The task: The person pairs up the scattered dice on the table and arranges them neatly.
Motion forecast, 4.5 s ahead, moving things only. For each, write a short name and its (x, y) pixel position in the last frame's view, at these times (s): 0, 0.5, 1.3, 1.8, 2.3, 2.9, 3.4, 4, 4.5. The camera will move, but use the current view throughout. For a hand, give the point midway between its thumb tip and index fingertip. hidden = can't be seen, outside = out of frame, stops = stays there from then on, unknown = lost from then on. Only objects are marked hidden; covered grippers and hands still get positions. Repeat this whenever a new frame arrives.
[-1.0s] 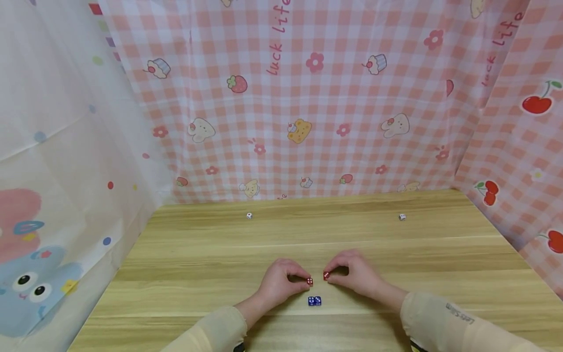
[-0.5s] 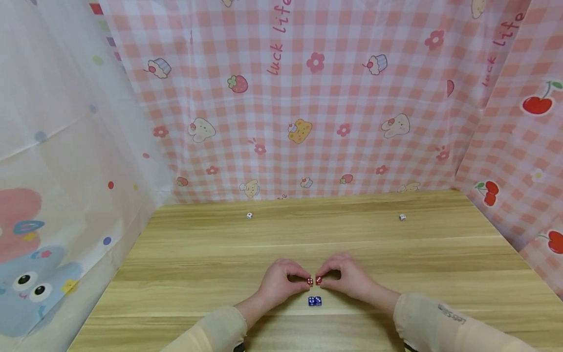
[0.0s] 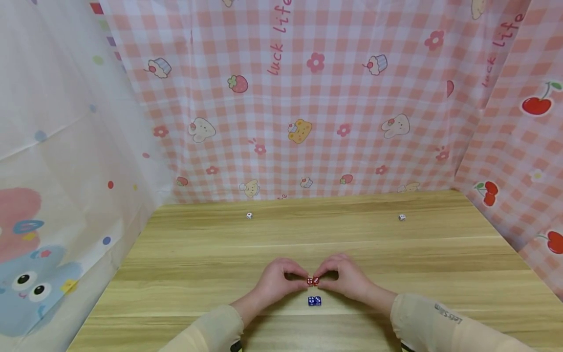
white die: (249, 215) (249, 215) (249, 215) (249, 214) (249, 215) (250, 214) (252, 215) (253, 215) (270, 222)
left hand: (306, 275) (286, 255) (253, 216) (252, 214) (253, 216) (253, 216) (255, 216) (256, 217) (271, 222)

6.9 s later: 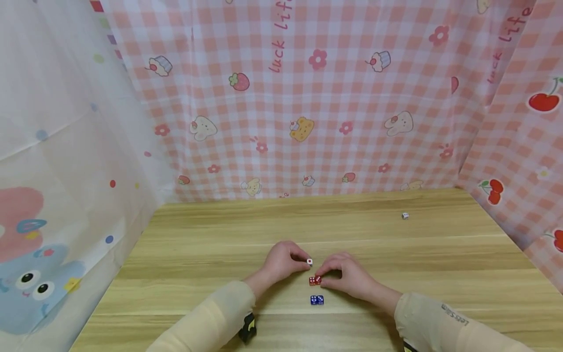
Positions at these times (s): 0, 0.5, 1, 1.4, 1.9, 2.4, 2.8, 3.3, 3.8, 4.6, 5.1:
white die: (406, 215) (406, 215) (406, 215) (406, 215) (406, 215) (406, 215) (406, 215) (405, 216) (405, 216) (402, 219) (388, 225)
right hand: (314, 275) (317, 270) (340, 260) (362, 245) (391, 218) (401, 210) (398, 211) (398, 214) (398, 214) (393, 218) (379, 225)

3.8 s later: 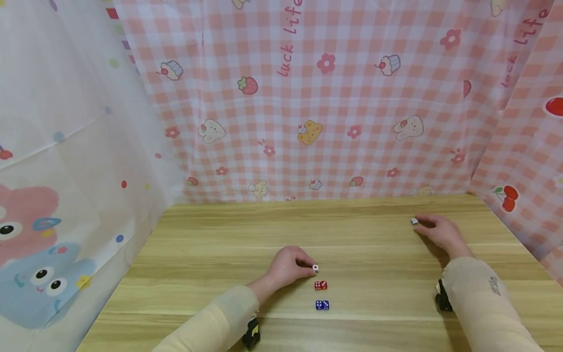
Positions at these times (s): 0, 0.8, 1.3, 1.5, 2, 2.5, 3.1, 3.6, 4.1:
white die: (414, 221) (411, 225) (396, 230) (387, 234) (360, 250) (346, 259) (331, 267) (324, 268) (322, 268)
right hand: (407, 219) (401, 223) (387, 230) (379, 234) (356, 247) (341, 257) (327, 265) (321, 266) (319, 266)

